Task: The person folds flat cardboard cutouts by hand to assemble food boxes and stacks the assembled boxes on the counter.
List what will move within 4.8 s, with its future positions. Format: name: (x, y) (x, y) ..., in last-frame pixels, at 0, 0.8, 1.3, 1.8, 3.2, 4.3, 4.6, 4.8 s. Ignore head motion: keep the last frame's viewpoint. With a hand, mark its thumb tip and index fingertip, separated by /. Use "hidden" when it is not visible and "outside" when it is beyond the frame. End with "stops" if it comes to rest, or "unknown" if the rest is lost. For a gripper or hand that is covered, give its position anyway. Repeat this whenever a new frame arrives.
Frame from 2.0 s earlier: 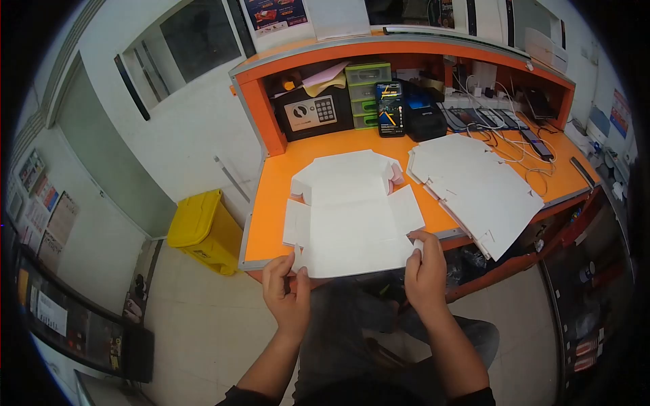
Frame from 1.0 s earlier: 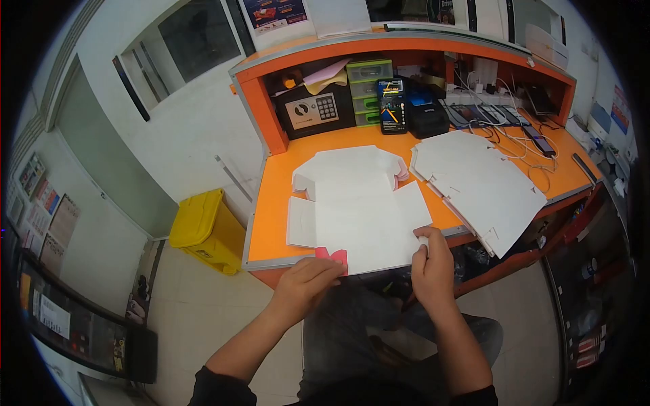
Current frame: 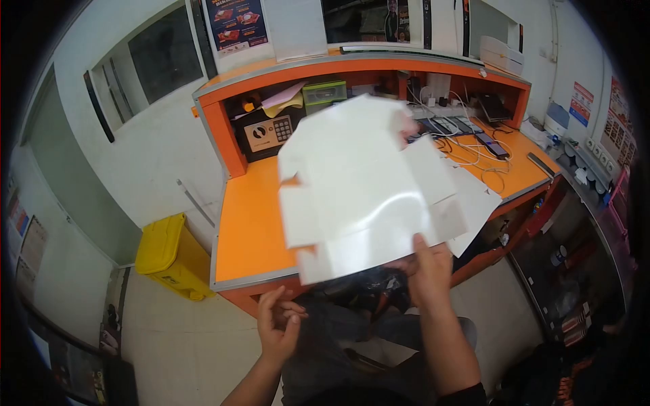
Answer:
stack of creased white box cutouts: (364, 188) (448, 192) (444, 187) stops
red and white cardboard food box: hidden hidden hidden (442, 179) (436, 164) (404, 322) (416, 333) (408, 316)
left hand: (297, 312)/(283, 288) (365, 358)/(367, 344) (364, 361)/(366, 348) (365, 361)/(365, 349) (371, 343)/(377, 328) (393, 360)/(396, 347) (401, 383)/(402, 365) (403, 368)/(398, 344)
right hand: (419, 233)/(409, 222) (462, 242)/(463, 208) (464, 231)/(460, 216) (465, 207)/(468, 206) (480, 231)/(467, 219) (390, 393)/(398, 373) outside/(407, 387) outside/(409, 390)

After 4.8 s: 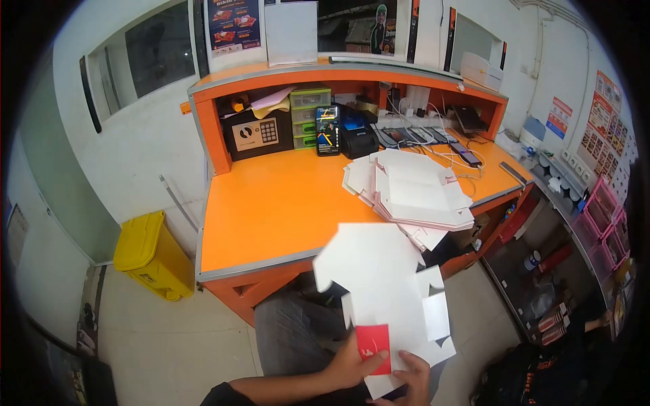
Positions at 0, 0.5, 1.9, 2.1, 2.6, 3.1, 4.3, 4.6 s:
red and white cardboard food box: (386, 302) (266, 254) (207, 203) (244, 210) (270, 199) (262, 216) (238, 286) (243, 292)
left hand: (385, 352)/(378, 330) (276, 321)/(247, 298) (270, 259)/(229, 243) (277, 261)/(233, 241) (279, 252)/(221, 227) (260, 260)/(218, 240) (196, 271)/(208, 274) (198, 275)/(210, 276)
right hand: (371, 396)/(393, 371) (314, 357)/(313, 346) (277, 259)/(281, 238) (262, 260)/(259, 232) (267, 248)/(257, 224) (254, 260)/(253, 237) (287, 314)/(284, 292) (283, 327)/(278, 304)

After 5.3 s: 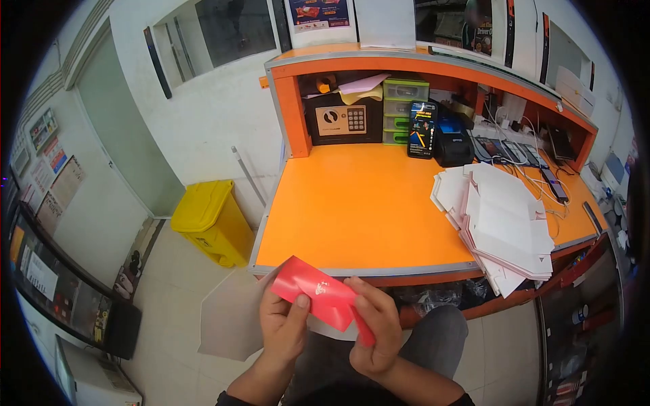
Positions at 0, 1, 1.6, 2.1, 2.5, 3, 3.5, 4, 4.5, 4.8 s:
red and white cardboard food box: (303, 302) (321, 291) (346, 248) (349, 246) (356, 242) (344, 230) (349, 224) (357, 217) (347, 203) (342, 198)
left hand: (300, 293)/(297, 270) (338, 306)/(337, 277) (328, 296)/(333, 277) (339, 291)/(335, 280) (347, 286)/(342, 275) (347, 280)/(342, 265) (294, 202)/(302, 189) (296, 227)/(312, 203) (304, 228)/(304, 194) (305, 230)/(298, 197)
right hand: (345, 333)/(350, 298) (335, 317)/(347, 284) (380, 295)/(386, 274) (362, 297)/(368, 283) (368, 282)/(366, 270) (348, 293)/(350, 256) (328, 293)/(371, 234) (363, 276)/(388, 220) (362, 245)/(387, 197) (361, 230)/(393, 188)

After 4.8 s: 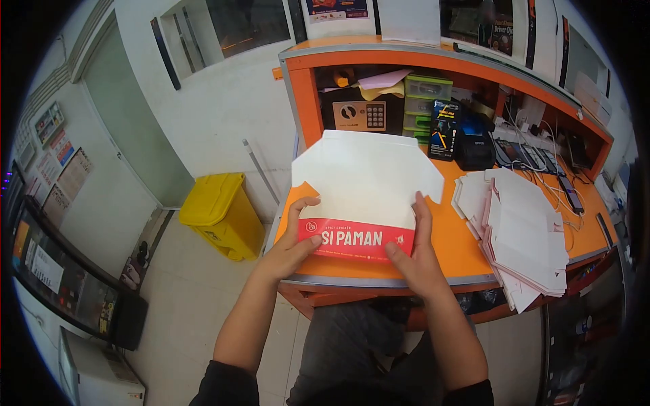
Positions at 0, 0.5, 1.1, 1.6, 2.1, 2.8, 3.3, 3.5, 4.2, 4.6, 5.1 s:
red and white cardboard food box: (363, 203) (315, 145) stops
red and white cardboard food box: hidden hidden hidden hidden hidden (531, 226) (531, 226) (532, 225) (533, 221) (533, 216) (420, 264)
left hand: (321, 238)/(315, 201) (299, 184)/(290, 155) (288, 179)/(282, 152) (293, 180)/(279, 151) (293, 195)/(277, 166) (310, 252)/(302, 222) (309, 250)/(302, 224) (309, 252)/(302, 225) (309, 251)/(302, 225) (307, 249)/(302, 226) (386, 316)/(392, 286)
right hand: (383, 242)/(417, 195) (389, 240)/(411, 204) (390, 244)/(403, 211) (504, 274)/(515, 234) (516, 280)/(516, 251) (518, 272)/(520, 257) (526, 267)/(521, 253) (518, 265)/(517, 246) (500, 242)/(498, 228) (536, 226)/(539, 204) (404, 378)/(391, 353)

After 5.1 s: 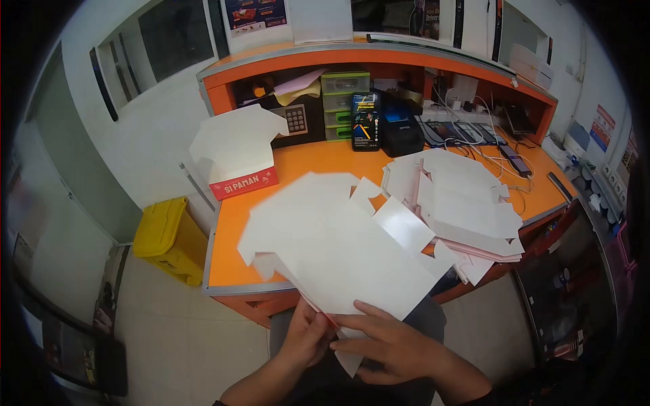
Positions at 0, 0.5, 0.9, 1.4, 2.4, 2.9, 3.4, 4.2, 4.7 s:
red and white cardboard food box: (340, 256) (321, 258) (297, 259) (275, 245) (276, 239) (306, 254) (338, 290) (400, 357) (389, 342)
left hand: (322, 313)/(326, 282) (305, 310)/(310, 292) (310, 311)/(304, 293) (334, 335)/(310, 303) (309, 322)/(280, 309) (297, 320)/(277, 302) (316, 333)/(284, 304) (362, 373)/(351, 344) (355, 356)/(342, 317)
right hand: (358, 371)/(332, 348) (360, 369)/(328, 357) (352, 330)/(354, 325) (339, 329)/(345, 321) (283, 334)/(279, 322) (290, 329)/(285, 317) (304, 355)/(304, 349) (359, 375)/(365, 372) (356, 352)/(365, 351)

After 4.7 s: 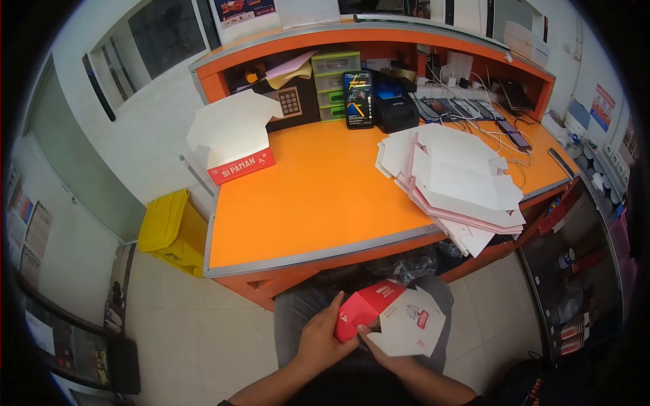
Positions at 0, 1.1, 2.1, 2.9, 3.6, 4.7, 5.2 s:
red and white cardboard food box: (389, 317) (384, 299) (393, 306) (384, 304) (374, 307) (379, 303) (331, 316)
left hand: (356, 334)/(341, 293) (345, 345)/(346, 323) (99, 363)/(32, 242) (143, 358)/(84, 213) (155, 347)/(97, 215) (318, 379)/(334, 355) (318, 294)/(329, 295)
right hand: (357, 330)/(366, 328) (419, 293)/(424, 279) (430, 289)/(433, 276) (420, 292)/(425, 276) (413, 294)/(417, 278) (425, 298)/(435, 278) (376, 340)/(377, 324)

